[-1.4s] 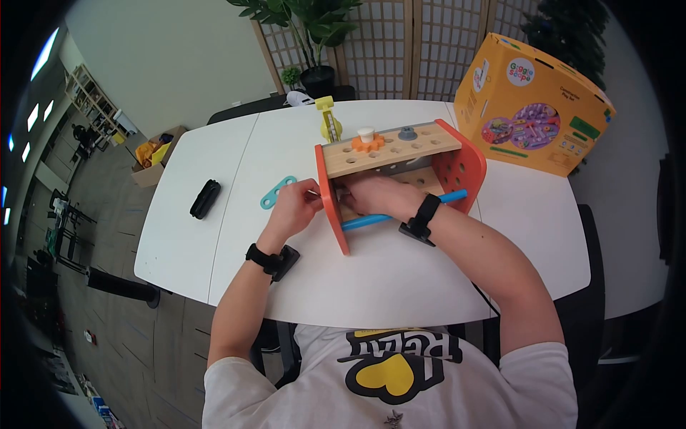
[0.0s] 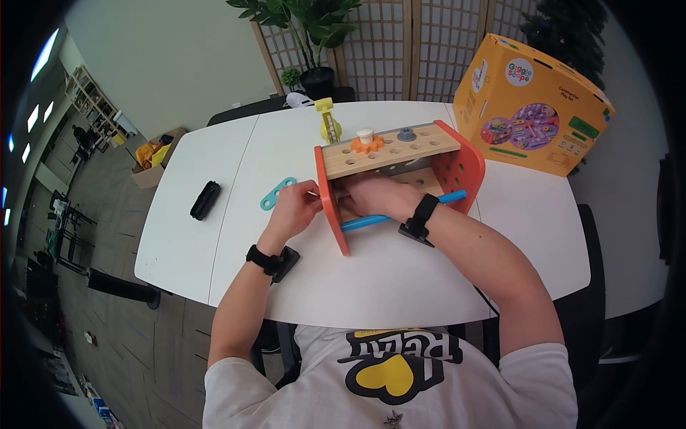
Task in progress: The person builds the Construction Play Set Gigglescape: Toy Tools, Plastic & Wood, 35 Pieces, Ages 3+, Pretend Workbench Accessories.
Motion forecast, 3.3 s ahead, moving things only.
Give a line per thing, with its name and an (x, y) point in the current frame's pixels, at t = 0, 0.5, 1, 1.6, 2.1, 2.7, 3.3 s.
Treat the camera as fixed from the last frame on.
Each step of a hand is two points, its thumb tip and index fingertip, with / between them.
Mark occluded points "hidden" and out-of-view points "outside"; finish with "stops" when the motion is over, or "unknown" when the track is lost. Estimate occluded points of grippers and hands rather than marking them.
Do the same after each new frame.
toy workbench with orange sides: (399, 177) (399, 177) (399, 177) (396, 179) (395, 165) (390, 158) (389, 160)
white plastic bolt: (316, 196) (316, 196) (315, 196) hidden hidden hidden (312, 149)
left hand: (324, 201)/(320, 196) (323, 201)/(320, 197) (325, 202)/(321, 197) (318, 174)/(321, 180) (314, 153)/(321, 164) (331, 204)/(322, 144) (276, 207)/(274, 192)
right hand: (346, 199)/(337, 190) (346, 201)/(338, 190) (350, 196)/(347, 186) (473, 115)/(470, 110) (463, 127)/(445, 128) (455, 177)/(454, 125) (454, 180)/(453, 129)

